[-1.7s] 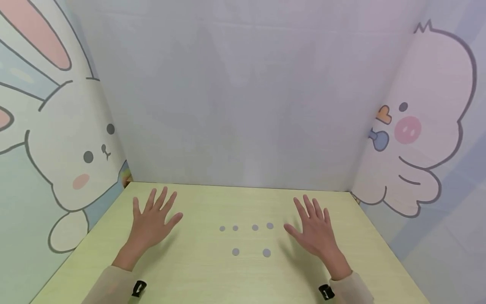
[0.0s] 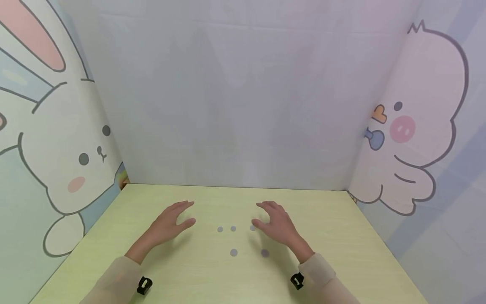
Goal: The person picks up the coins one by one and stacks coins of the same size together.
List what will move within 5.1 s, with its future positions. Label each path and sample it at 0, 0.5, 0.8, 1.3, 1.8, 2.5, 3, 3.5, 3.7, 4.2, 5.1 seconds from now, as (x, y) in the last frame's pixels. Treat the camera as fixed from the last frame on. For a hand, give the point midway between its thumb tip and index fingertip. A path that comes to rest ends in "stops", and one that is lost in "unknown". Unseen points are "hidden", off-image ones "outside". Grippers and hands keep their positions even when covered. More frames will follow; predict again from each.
small silver coin: (220, 229) (220, 229) (220, 229) (220, 229) (220, 229) (220, 229) (219, 230) (217, 231) (216, 232) (214, 233) (208, 241)
left hand: (191, 214) (197, 221) (201, 225) (205, 227) (209, 230) (211, 232) (212, 233) (212, 233) (212, 234) (210, 236) (205, 243)
right hand: (255, 215) (241, 223) (234, 227) (228, 230) (225, 232) (222, 232) (220, 232) (217, 233) (216, 234) (214, 236) (208, 244)

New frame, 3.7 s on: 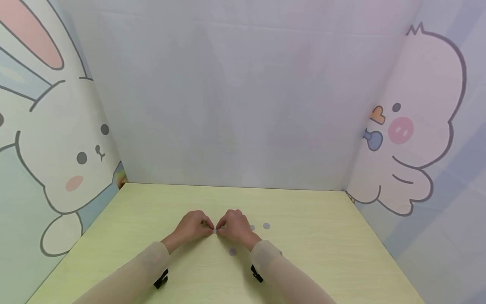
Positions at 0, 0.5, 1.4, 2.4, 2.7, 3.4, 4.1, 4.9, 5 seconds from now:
small silver coin: (215, 231) (213, 233) (206, 241) (197, 249) (194, 252) (191, 255) stops
left hand: (211, 234) (209, 236) (203, 243) (193, 253) (191, 255) (186, 258) stops
right hand: (215, 234) (212, 236) (207, 244) (196, 253) (194, 255) (190, 259) (189, 260) (219, 232) (223, 231)

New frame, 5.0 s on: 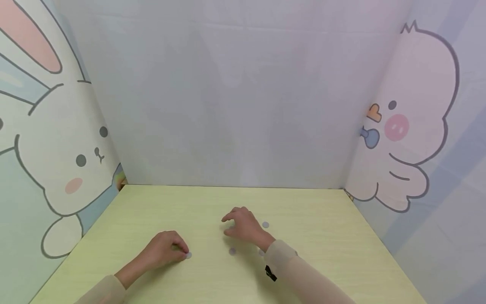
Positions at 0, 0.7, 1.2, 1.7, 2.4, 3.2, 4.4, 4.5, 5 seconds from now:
small silver coin: (231, 228) (231, 228) (231, 228) (231, 228) (231, 228) (231, 228) (223, 236) (221, 237) (213, 242)
right hand: (223, 231) (232, 231) (231, 232) (230, 231) (230, 233) (230, 232) (223, 239) (222, 240) (213, 246)

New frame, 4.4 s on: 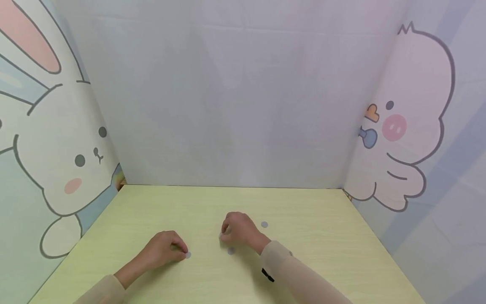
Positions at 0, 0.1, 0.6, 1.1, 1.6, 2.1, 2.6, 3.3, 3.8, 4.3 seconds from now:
small silver coin: (222, 236) (220, 236) (212, 242) (202, 247) (194, 253) (191, 255) stops
right hand: (222, 239) (221, 240) (212, 246) (202, 251) (193, 256) (190, 259) stops

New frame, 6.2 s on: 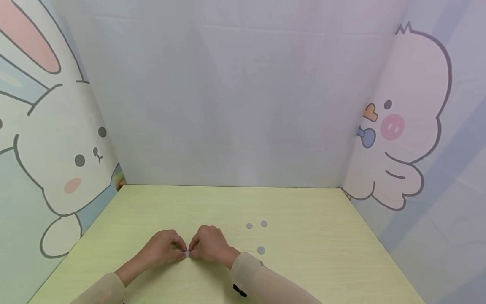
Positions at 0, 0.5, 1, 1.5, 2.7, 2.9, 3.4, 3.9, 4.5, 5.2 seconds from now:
right hand: (186, 258) (187, 258) (199, 248) (215, 240) (232, 254) (232, 254) (230, 253) (230, 253) (228, 253) (223, 254)

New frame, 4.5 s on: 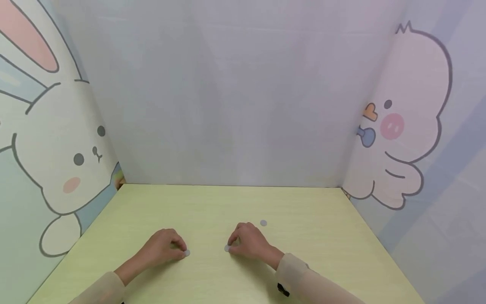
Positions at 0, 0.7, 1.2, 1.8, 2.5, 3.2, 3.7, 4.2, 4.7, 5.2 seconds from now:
medium silver coin: (227, 248) (223, 248) (220, 250) (216, 250) stops
left hand: (184, 258) (184, 258) (183, 257) (183, 257) (183, 257) (183, 258) (183, 257) (187, 252) (200, 252) (207, 254)
right hand: (227, 252) (222, 253) (220, 254) (217, 255) (215, 255) unknown

